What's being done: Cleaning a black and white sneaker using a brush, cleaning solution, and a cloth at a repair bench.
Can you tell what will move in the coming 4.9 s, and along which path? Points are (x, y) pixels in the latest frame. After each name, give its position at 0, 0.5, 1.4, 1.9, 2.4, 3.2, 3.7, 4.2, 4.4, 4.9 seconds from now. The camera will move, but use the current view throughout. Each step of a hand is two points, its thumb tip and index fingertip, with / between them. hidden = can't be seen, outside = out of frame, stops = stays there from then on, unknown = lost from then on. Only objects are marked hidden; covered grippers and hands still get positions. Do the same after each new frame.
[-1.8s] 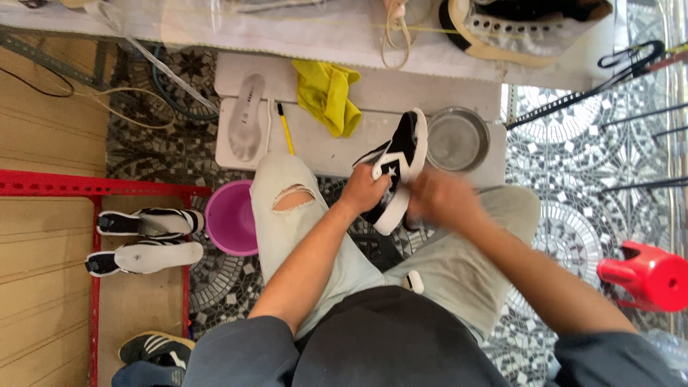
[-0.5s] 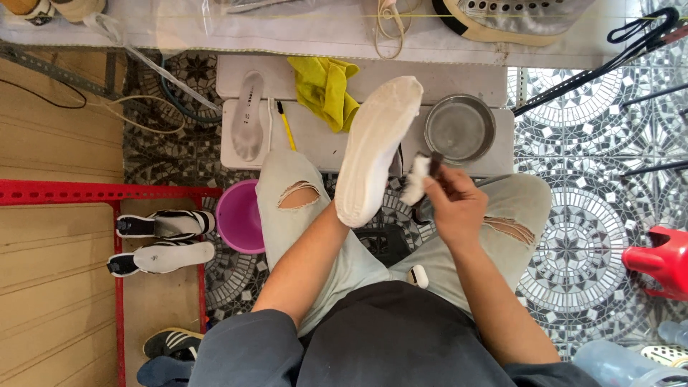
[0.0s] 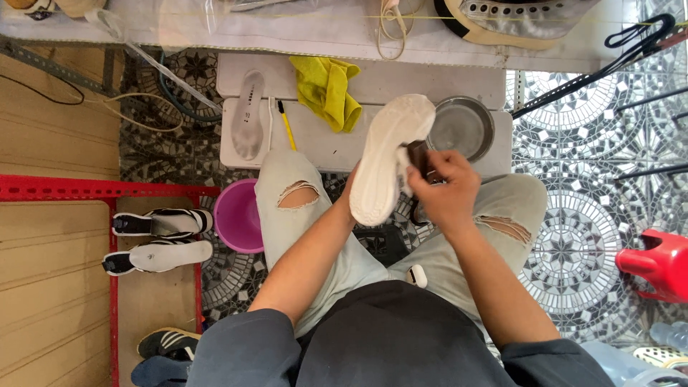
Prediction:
black and white sneaker: (387, 157) (377, 155) (402, 175) (400, 182) (398, 182) (398, 175) (381, 132) (389, 139) stops
wooden brush with white bristles: (415, 163) (392, 195) (414, 172) (428, 157) (427, 154) (463, 135) (483, 130) (484, 132) (474, 131) (466, 131)
left hand: (367, 162)/(373, 165) (363, 152)/(363, 160) (384, 174)/(383, 179) (383, 180)/(378, 186) (385, 178)/(380, 185) (379, 177)/(374, 184) (382, 160)/(373, 165) (390, 157)/(377, 154) (382, 161)/(359, 148) (382, 146)/(370, 153)
right hand: (406, 173)/(420, 166) (386, 199)/(402, 189) (414, 166)/(427, 164) (427, 155)/(446, 159) (422, 153)/(441, 160) (462, 127)/(470, 121) (493, 124)/(488, 126) (488, 126)/(488, 129) (473, 128)/(481, 128) (463, 136)/(476, 128)

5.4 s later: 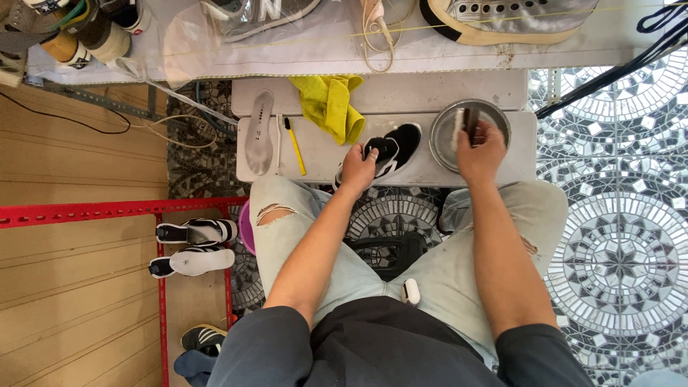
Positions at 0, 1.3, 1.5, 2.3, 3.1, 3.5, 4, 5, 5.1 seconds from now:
black and white sneaker: (384, 155) (388, 164) (388, 164) (382, 167) (388, 170) (387, 165) (377, 166) stops
wooden brush with white bristles: (466, 128) (386, 153) (391, 151) (382, 152) (397, 160) (394, 153) (385, 154) (429, 146) (416, 144)
left hand: (375, 149)/(373, 149) (383, 159)/(391, 159) (385, 159)/(392, 157) (380, 163)/(389, 162) (379, 156)/(384, 156) (380, 161)/(389, 163) (375, 161)/(384, 160) (365, 156)/(373, 171) (366, 156)/(375, 168)
right hand: (461, 134)/(477, 125) (387, 154)/(396, 161) (388, 155)/(397, 158) (379, 158)/(390, 160) (399, 158)/(411, 165) (393, 158)/(402, 162) (385, 160)/(394, 165) (427, 144)/(436, 140) (417, 144)/(429, 139)

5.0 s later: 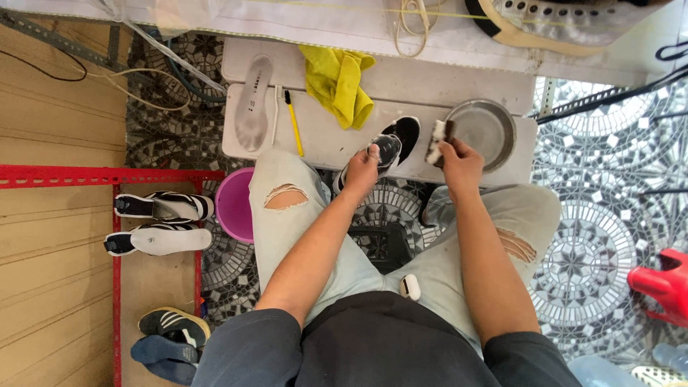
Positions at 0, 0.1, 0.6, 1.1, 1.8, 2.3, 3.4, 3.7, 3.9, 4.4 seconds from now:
black and white sneaker: (383, 152) (382, 152) (389, 158) (388, 162) (383, 168) (385, 163) (386, 167) (387, 167) (388, 167) (387, 161)
wooden brush with white bristles: (441, 143) (428, 140) (473, 135) (485, 135) (417, 142) (406, 148) (419, 155) (419, 152) (412, 158) (405, 155)
left hand: (372, 145)/(378, 162) (372, 146)/(379, 158) (379, 149)/(381, 142) (407, 145)/(402, 137) (393, 146)/(388, 141) (391, 142)/(390, 144) (400, 144)/(400, 143) (397, 143)/(403, 142) (396, 145)/(402, 143) (394, 141)/(396, 145)
right hand: (440, 141)/(447, 138) (431, 139)/(441, 135) (472, 138)/(476, 132) (490, 138)/(488, 137) (420, 149)/(428, 137) (407, 154)/(419, 149) (420, 159)/(429, 149) (418, 161)/(427, 150) (409, 167)/(419, 156) (405, 164)/(414, 150)

